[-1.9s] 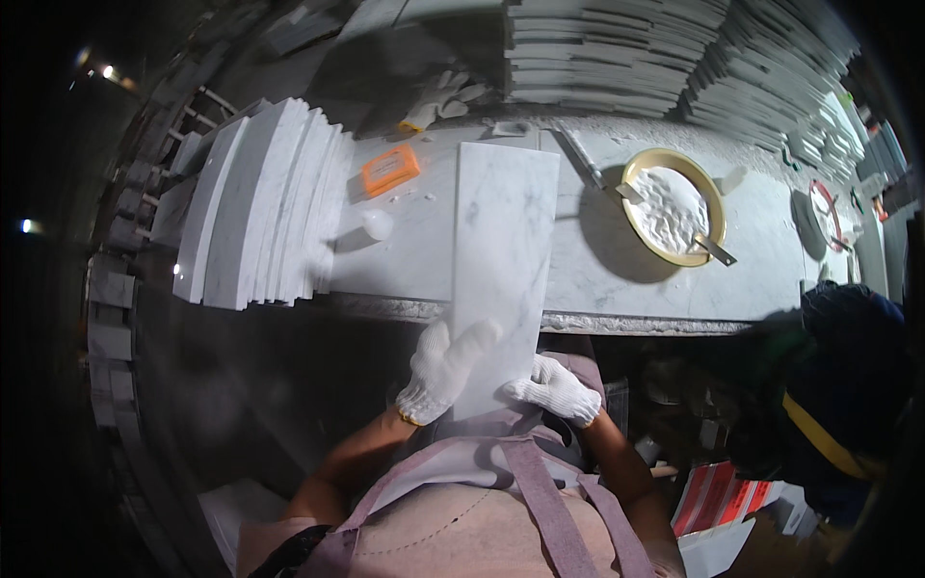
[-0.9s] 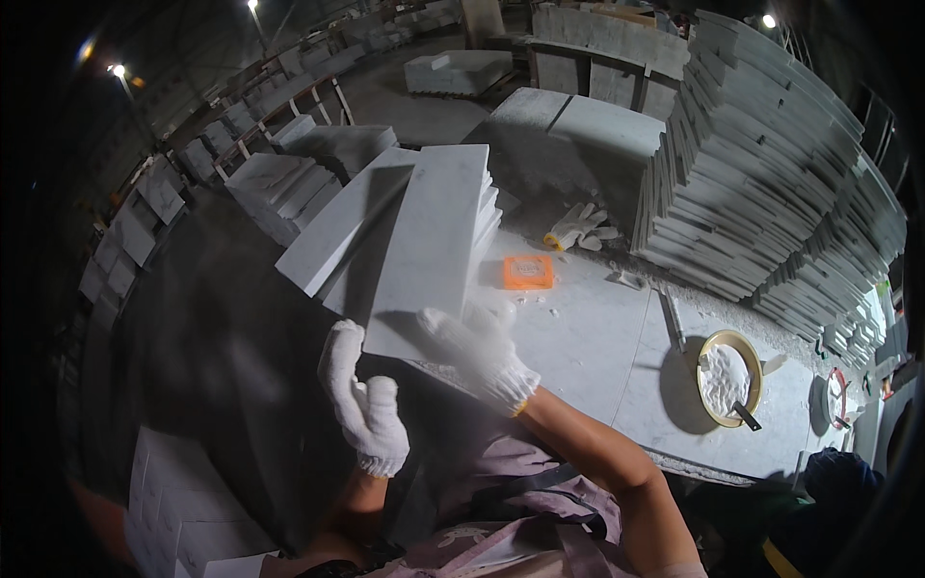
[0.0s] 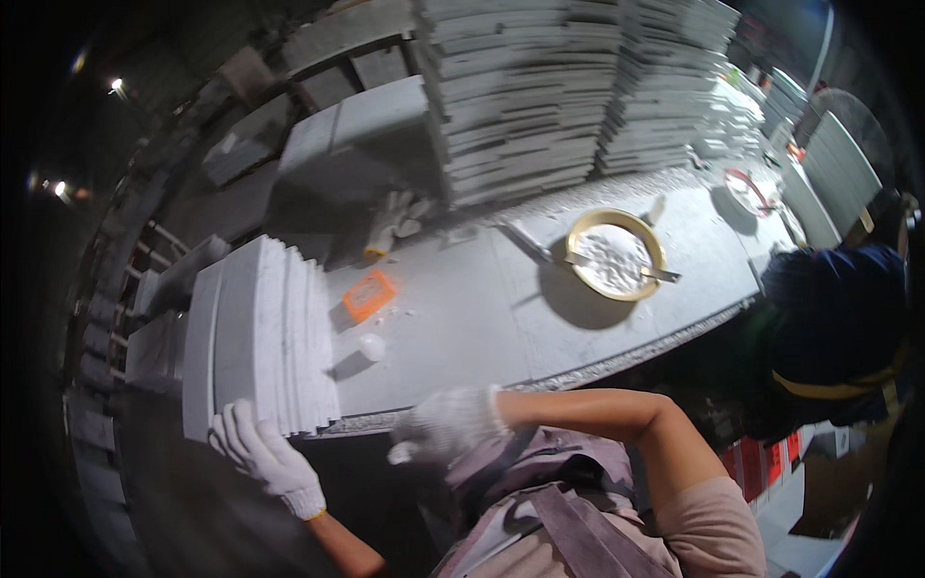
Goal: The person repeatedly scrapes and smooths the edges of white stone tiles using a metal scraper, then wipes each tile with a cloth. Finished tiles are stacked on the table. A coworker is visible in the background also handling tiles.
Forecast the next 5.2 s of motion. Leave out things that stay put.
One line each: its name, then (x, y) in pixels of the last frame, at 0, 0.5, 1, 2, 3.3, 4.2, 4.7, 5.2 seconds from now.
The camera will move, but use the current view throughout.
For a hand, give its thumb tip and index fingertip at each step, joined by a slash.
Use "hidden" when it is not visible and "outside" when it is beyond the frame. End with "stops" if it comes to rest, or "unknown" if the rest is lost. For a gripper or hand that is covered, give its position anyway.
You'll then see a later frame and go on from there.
white rectangular marble tile: (237, 332) (215, 312) stops
left hand: (261, 424)/(240, 406) (421, 389)/(410, 360) (557, 404)/(562, 379) (524, 339)/(522, 312) (493, 344)/(484, 316) (496, 353)/(470, 341) (506, 352)/(480, 353) (506, 353)/(480, 355)
right hand: (398, 454)/(414, 447) (579, 407)/(574, 418) (584, 399)/(573, 410) (596, 324)/(587, 328) (736, 132)/(729, 131) (708, 102)/(723, 106) (705, 108)/(720, 109) (707, 111)/(718, 110)

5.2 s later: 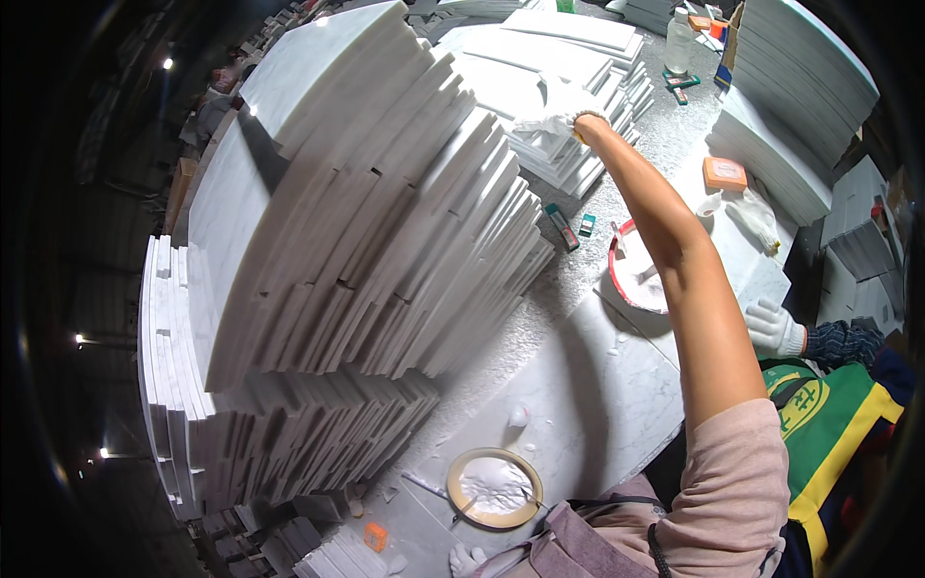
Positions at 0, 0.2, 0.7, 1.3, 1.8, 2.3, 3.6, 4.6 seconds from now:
white rectangular marble tile: (507, 92) (502, 89) (496, 91) (491, 86) (484, 83) (490, 84) (524, 122) (560, 72)
right hand: (546, 119)/(564, 91) (545, 116)/(559, 84) (507, 134)/(507, 103) (501, 114)/(510, 102) (493, 95)/(502, 89) (498, 108)/(510, 83) (547, 130)/(552, 137) (597, 87)/(592, 99)

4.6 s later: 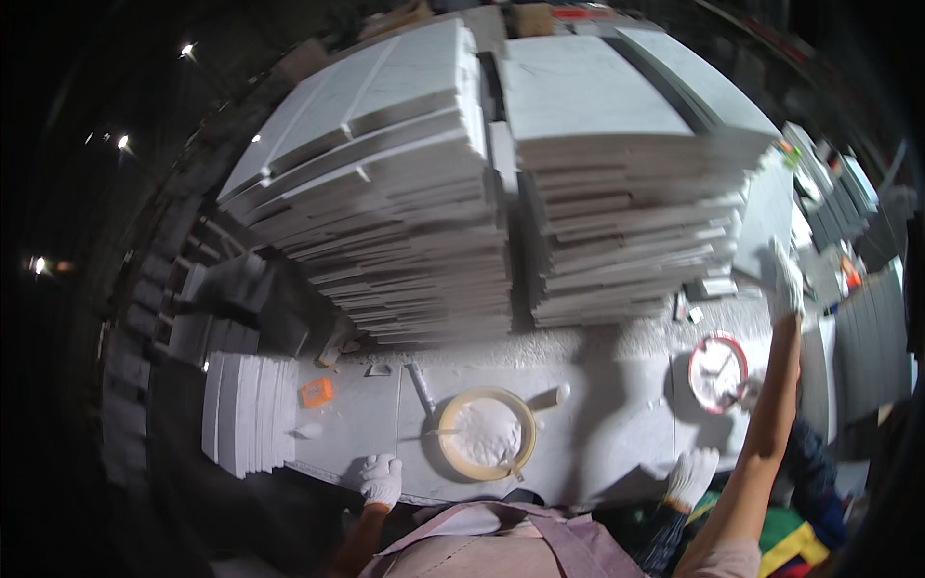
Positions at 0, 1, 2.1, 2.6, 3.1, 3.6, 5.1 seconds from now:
white rectangular marble tile: (766, 217) (616, 343) (367, 445) (377, 436) (388, 436) stops
white rectangular marble tile: hidden hidden hidden (733, 225) (733, 225) (727, 190) (728, 229)
left hand: (396, 463)/(391, 460) (390, 434)/(395, 404) (357, 432)/(360, 428) (366, 414)/(357, 421) (350, 409)/(343, 418) (354, 425)/(351, 427) (354, 412)/(356, 415)
right hand: (774, 243)/(763, 247) (571, 469)/(596, 432) (441, 493)/(442, 477) (684, 337)/(676, 325) (724, 252)/(741, 256) (705, 204)/(725, 204) (720, 251)/(742, 240)

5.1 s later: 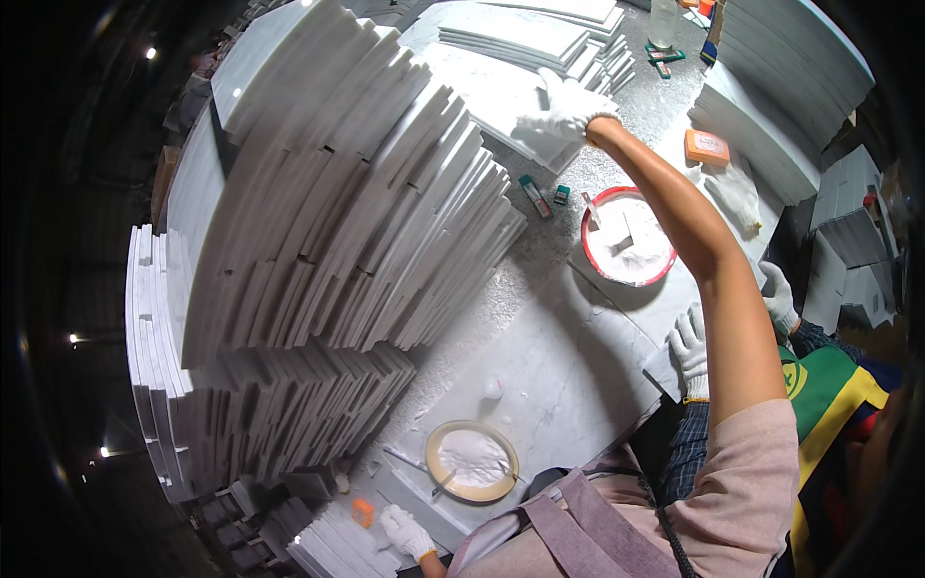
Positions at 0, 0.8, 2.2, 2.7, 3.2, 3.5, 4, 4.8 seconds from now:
white rectangular marble tile: (499, 98) (509, 103) (359, 570) (408, 543) (434, 499) (417, 494) (422, 510) (422, 510)
left hand: (390, 509)/(395, 508) (393, 517)/(397, 515) outside/(338, 550) (386, 547)/(391, 536) (403, 497)/(414, 488) (396, 499)/(406, 490) (393, 513)/(397, 517) (410, 478)/(383, 462)
right hand: (522, 120)/(541, 82) (539, 111)/(546, 119) (426, 568)/(435, 545) (476, 537)/(471, 519) (499, 518)/(495, 508) (433, 543)/(427, 532) (459, 558)/(458, 547) (475, 534)/(467, 528)

